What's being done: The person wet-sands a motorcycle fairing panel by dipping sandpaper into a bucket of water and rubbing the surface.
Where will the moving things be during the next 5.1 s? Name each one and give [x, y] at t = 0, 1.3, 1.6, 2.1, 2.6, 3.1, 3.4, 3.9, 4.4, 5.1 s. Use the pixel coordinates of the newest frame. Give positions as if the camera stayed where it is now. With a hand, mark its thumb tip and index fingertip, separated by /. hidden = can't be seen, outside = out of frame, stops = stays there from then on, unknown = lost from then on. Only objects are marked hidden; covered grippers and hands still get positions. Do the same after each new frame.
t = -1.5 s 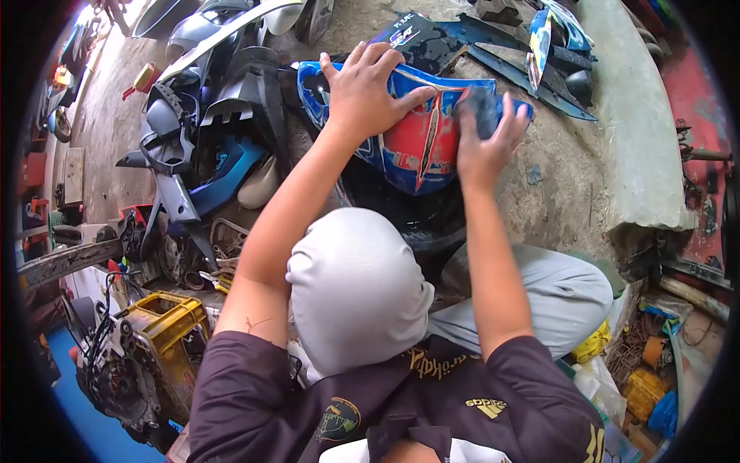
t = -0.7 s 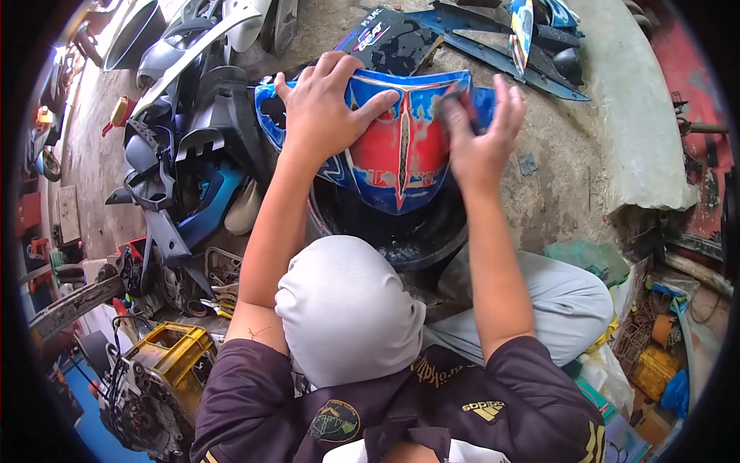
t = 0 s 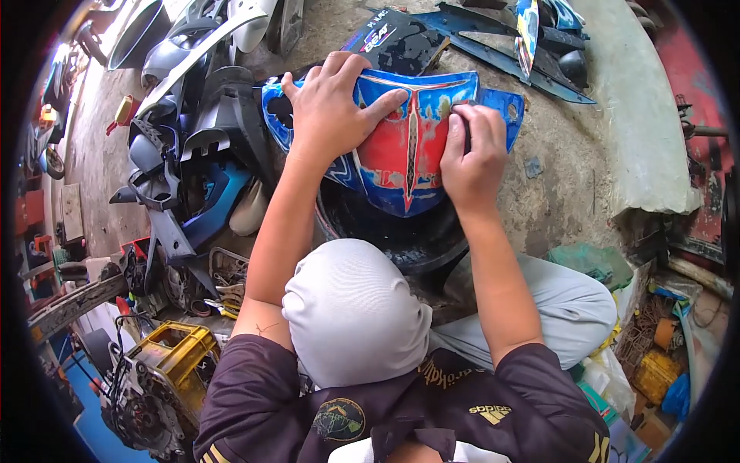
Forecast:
red and grey sandpaper piece: [461, 123] [442, 112] [439, 107] [445, 119] [442, 122] [447, 110] [441, 118] [445, 115] [447, 116] hidden
right hand: [449, 119]/[454, 108] [436, 122]/[431, 117] [435, 126]/[427, 120] [443, 131]/[435, 120] [441, 133]/[437, 127] [440, 127]/[434, 120] [439, 125]/[435, 119] [435, 131]/[431, 128] [442, 127]/[437, 121] [465, 121]/[460, 116]

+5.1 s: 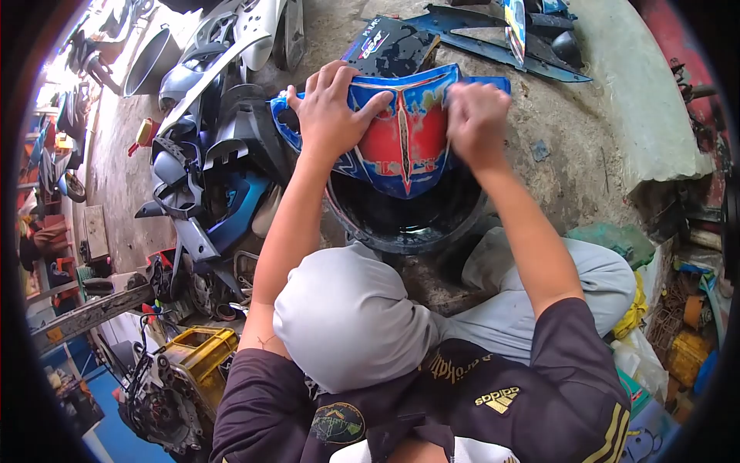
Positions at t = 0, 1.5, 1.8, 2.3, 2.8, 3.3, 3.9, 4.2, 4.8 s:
red and grey sandpaper piece: hidden [509, 131] [487, 112] [467, 106] [454, 96] [458, 99] [438, 108] [481, 83] [501, 115]
left hand: [390, 98]/[355, 74] [383, 101]/[360, 55] [384, 120]/[361, 59] [378, 112]/[363, 59] [375, 95]/[362, 58] [389, 98]/[363, 60] [388, 98]/[363, 63] [387, 96]/[365, 61] [385, 95]/[363, 49]
right hand: [449, 101]/[444, 97] [490, 150]/[507, 123] [485, 102]/[484, 92] [480, 93]/[473, 81] [444, 127]/[450, 87] [450, 123]/[452, 104] [449, 121]/[440, 113] [477, 77]/[468, 72] [484, 99]/[477, 103]

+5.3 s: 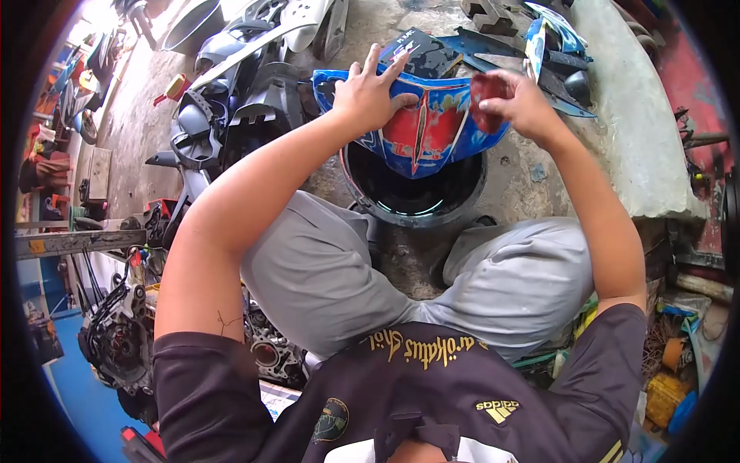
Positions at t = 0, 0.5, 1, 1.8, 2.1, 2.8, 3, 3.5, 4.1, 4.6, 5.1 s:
blue and red motorcycle fairing panel: [419, 123] [420, 112] [424, 105] stops
red and grey sandpaper piece: [487, 100] [476, 82] [467, 80] [466, 87] [452, 100] [459, 96] [470, 88] [473, 85] [458, 95] stops
left hand: [415, 98]/[404, 55] [422, 97]/[413, 50] [428, 119]/[413, 52] [430, 128]/[411, 58] [429, 127]/[411, 59] unknown
right hand: [482, 105]/[476, 82] [468, 85]/[470, 76] [467, 100]/[461, 82] [473, 102]/[466, 86] [463, 109]/[455, 93] [466, 110]/[460, 93] [474, 101]/[470, 88] [474, 102]/[468, 85] [465, 109]/[454, 94] [471, 105]/[462, 89] [473, 102]/[465, 86]

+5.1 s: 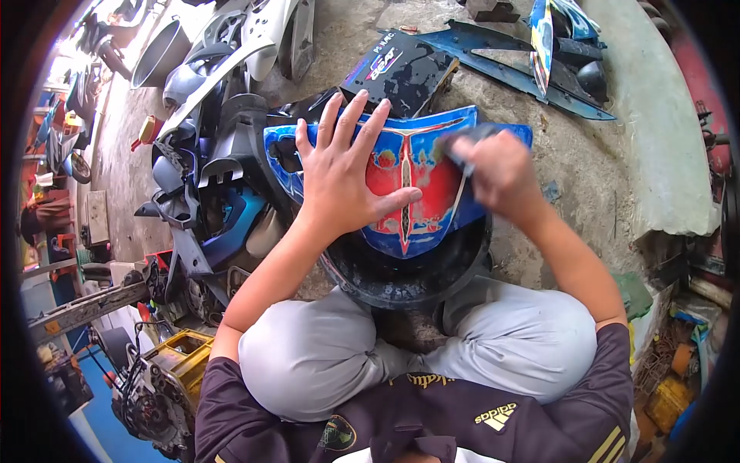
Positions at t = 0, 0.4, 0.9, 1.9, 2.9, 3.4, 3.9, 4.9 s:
red and grey sandpaper piece: [459, 146] [457, 146] [453, 148] [471, 130] [449, 176] [459, 150] [463, 146] [485, 118]
right hand: [475, 159]/[463, 138] [465, 166]/[449, 147] [462, 163]/[449, 141] [474, 153]/[465, 127] [457, 193]/[439, 176] [467, 167]/[451, 148] [475, 164]/[458, 142] [486, 136]/[473, 115]

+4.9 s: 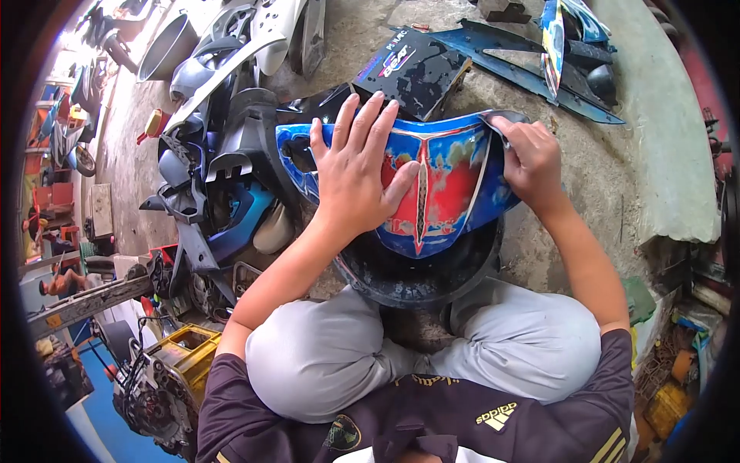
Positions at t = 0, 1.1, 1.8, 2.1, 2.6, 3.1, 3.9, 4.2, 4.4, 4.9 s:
blue and red motorcycle fairing panel: hidden [419, 179] [421, 179] [422, 180] [424, 180] [422, 183] [422, 191] [416, 212] [409, 234] [414, 253]
red and grey sandpaper piece: [503, 120] [498, 123] [472, 149] [485, 138] [460, 157] [497, 127] [539, 234] [493, 271] [496, 261] [464, 253]
right hand: [502, 138]/[491, 116] [497, 144]/[487, 120] [482, 164]/[466, 146] [494, 156]/[476, 136] [473, 169]/[454, 156] [490, 148]/[478, 126] [536, 243]/[526, 218] [509, 284]/[490, 265] [502, 266]/[483, 248] [484, 261]/[461, 245]

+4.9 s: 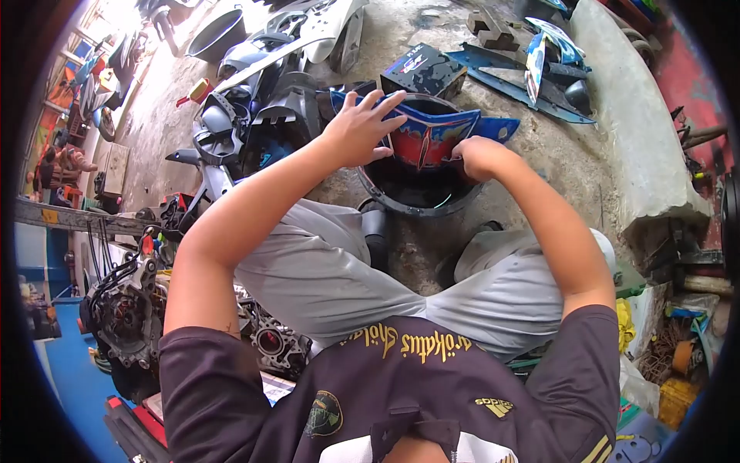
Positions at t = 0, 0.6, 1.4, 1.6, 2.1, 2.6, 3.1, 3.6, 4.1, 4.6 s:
red and grey sandpaper piece: [459, 166] hidden hidden hidden hidden hidden hidden [423, 191] [439, 155] [447, 159]
left hand: [388, 150]/[401, 116] [398, 176]/[396, 166] [395, 191]/[392, 182] [398, 191]/[395, 180] [399, 193]/[398, 183] [399, 193]/[398, 186] [398, 194]/[398, 188] [410, 200]/[414, 194] [428, 150]/[428, 155] [434, 162]/[435, 161]
right hand: [474, 167]/[457, 163] [456, 178]/[451, 175] [432, 185]/[433, 182] [425, 183]/[426, 181] [425, 185]/[425, 185] [424, 188]/[425, 188] [431, 199]/[432, 200] [422, 198]/[420, 196] [460, 147]/[458, 157] [465, 149]/[467, 153]

